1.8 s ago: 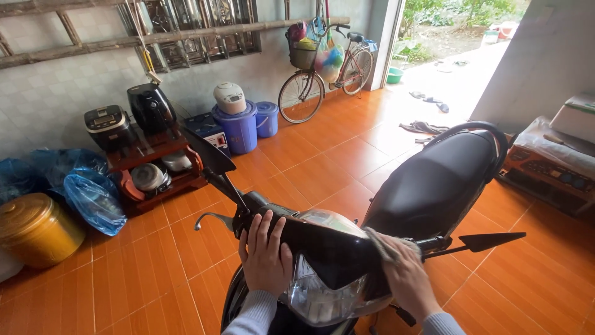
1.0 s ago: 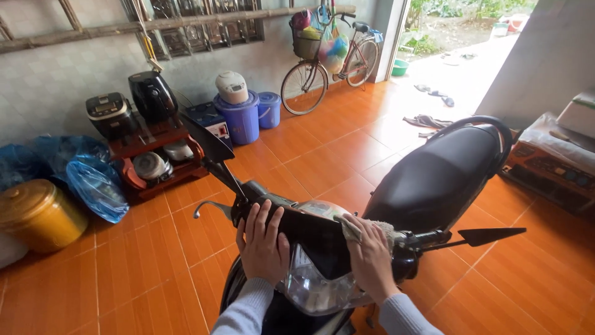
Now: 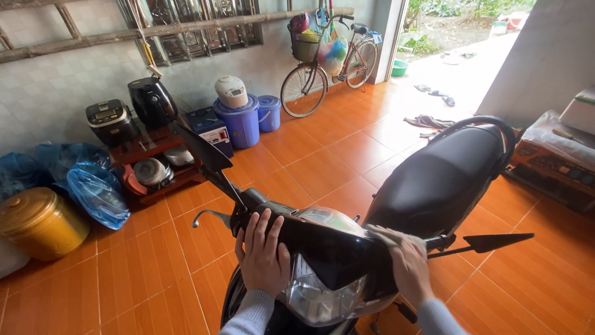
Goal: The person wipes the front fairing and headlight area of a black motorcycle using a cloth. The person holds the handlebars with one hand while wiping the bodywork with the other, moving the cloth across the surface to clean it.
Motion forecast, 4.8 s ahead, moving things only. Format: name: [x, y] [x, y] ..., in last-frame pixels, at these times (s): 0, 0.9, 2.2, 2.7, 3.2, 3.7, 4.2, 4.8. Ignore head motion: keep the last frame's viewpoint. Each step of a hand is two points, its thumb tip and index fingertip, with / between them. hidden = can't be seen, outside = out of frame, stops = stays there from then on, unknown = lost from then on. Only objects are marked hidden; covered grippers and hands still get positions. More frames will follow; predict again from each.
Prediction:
grey-beige cleaning cloth: [394, 238] [403, 270] [321, 239] [303, 236] [326, 243] [329, 256] [327, 274] [338, 235]
left hand: [284, 244]/[282, 217] [283, 243]/[282, 217] [298, 257]/[296, 231] [325, 253]/[323, 217] [352, 261]/[359, 236] [355, 280]/[362, 252] [349, 301]/[362, 271] [361, 244]/[358, 228]
right hand: [398, 241]/[375, 229] [385, 279]/[394, 252] [325, 250]/[320, 223] [351, 289]/[377, 233] [348, 294]/[376, 234] [350, 296]/[376, 236] stops

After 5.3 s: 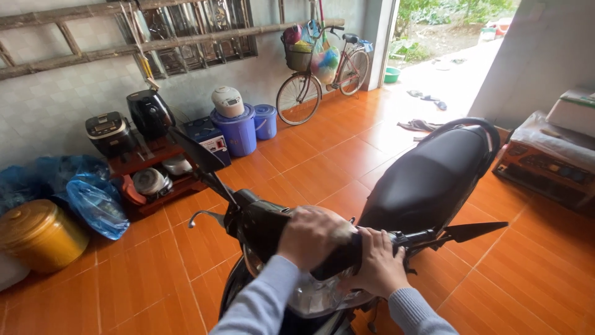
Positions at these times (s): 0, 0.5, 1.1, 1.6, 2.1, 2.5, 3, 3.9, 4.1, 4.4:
grey-beige cleaning cloth: [325, 226] [327, 231] [316, 265] [264, 231] [267, 234] [266, 217] [263, 217] [264, 228] [264, 244] [265, 221]
left hand: [341, 231]/[334, 227] [345, 251]/[352, 232] [338, 280]/[345, 256] [284, 246]/[286, 224] [288, 246]/[287, 218] [285, 232]/[284, 206] [282, 227]/[279, 204] [286, 247]/[281, 218] [290, 261]/[283, 230] [284, 233]/[280, 208]

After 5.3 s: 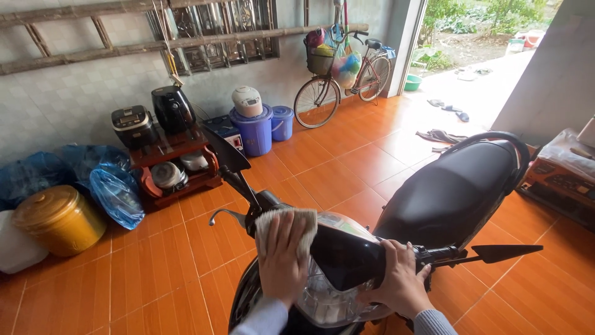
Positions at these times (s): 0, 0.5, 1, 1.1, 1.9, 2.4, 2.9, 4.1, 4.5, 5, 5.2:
grey-beige cleaning cloth: [285, 232] [280, 225] [271, 219] [285, 234] [291, 224] [298, 218] [285, 225] [332, 241] [355, 251] [373, 255] [359, 266]
left hand: [306, 246]/[301, 218] [302, 240]/[297, 214] [293, 232]/[290, 209] [303, 248]/[304, 220] [319, 233]/[314, 216] [327, 231]/[318, 224] [301, 244]/[299, 220] [357, 261]/[365, 233] [384, 280]/[388, 253] [397, 283]/[402, 253] [379, 294]/[383, 260]
right hand: [359, 298]/[381, 242] [357, 301]/[379, 243] [357, 301]/[379, 243] [357, 300]/[378, 242] [356, 301]/[378, 243] [355, 302]/[378, 241] [354, 303]/[377, 243] [355, 301]/[379, 240] [376, 310]/[397, 247] [380, 310]/[400, 246] [383, 307]/[399, 246]

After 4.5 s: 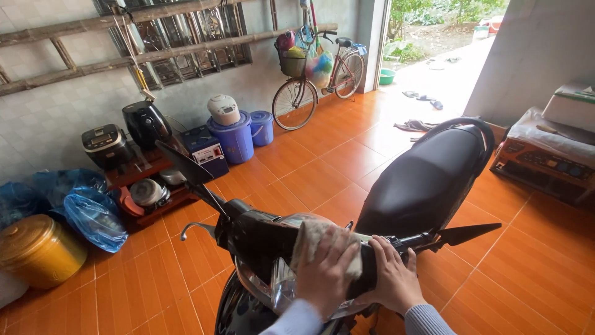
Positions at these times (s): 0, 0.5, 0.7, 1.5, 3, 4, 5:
grey-beige cleaning cloth: [326, 248] [346, 249] [330, 262] [198, 216] [247, 229] [261, 226] [306, 233]
left hand: [356, 273]/[358, 246] [370, 274]/[373, 244] [351, 287]/[352, 253] [181, 210]/[197, 230] [274, 237]/[268, 212] [281, 235]/[284, 219] [332, 226]/[336, 225]
right hand: [356, 303]/[371, 239] [359, 303]/[373, 237] [362, 299]/[373, 238] [317, 299]/[339, 229] [314, 300]/[341, 230] [317, 299]/[342, 229] [330, 267]/[352, 222]

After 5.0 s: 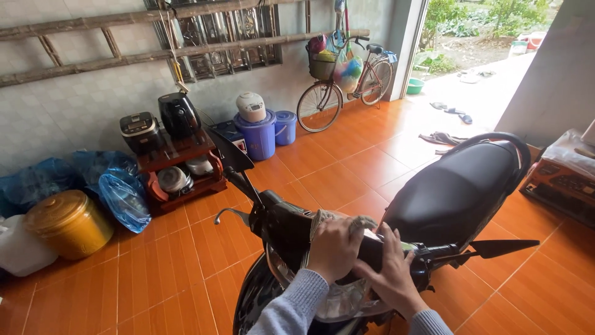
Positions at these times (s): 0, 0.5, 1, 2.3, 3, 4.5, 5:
grey-beige cleaning cloth: [337, 229] [361, 242] [406, 250] [411, 260] [403, 271] [355, 250] [396, 237]
left hand: [363, 224]/[366, 225] [393, 255]/[390, 225] [303, 224]/[301, 210] [302, 225]/[301, 208] stops
right hand: [356, 265]/[379, 224] [395, 232]/[372, 225] [398, 256]/[402, 226] [388, 266]/[394, 241] [379, 279]/[386, 255] [344, 282]/[335, 252] [384, 231]/[371, 227]

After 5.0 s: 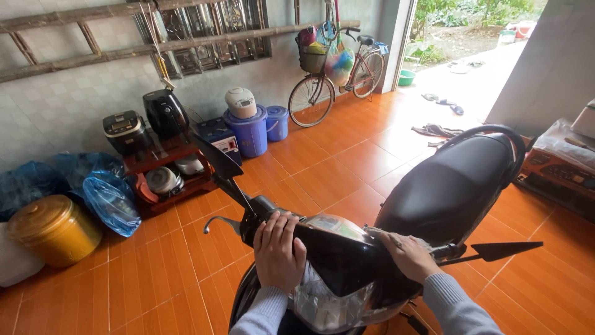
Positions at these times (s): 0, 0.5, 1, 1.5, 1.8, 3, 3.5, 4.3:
grey-beige cleaning cloth: [398, 242] [405, 288] [413, 279] [411, 268] [390, 274] [406, 298] [415, 284] [379, 272]
right hand: [386, 236]/[371, 231] [388, 304]/[397, 273] [388, 284]/[399, 258] [380, 269]/[395, 246] [364, 288]/[377, 260] [382, 305]/[405, 278] [385, 295]/[404, 268] [363, 287]/[356, 262]

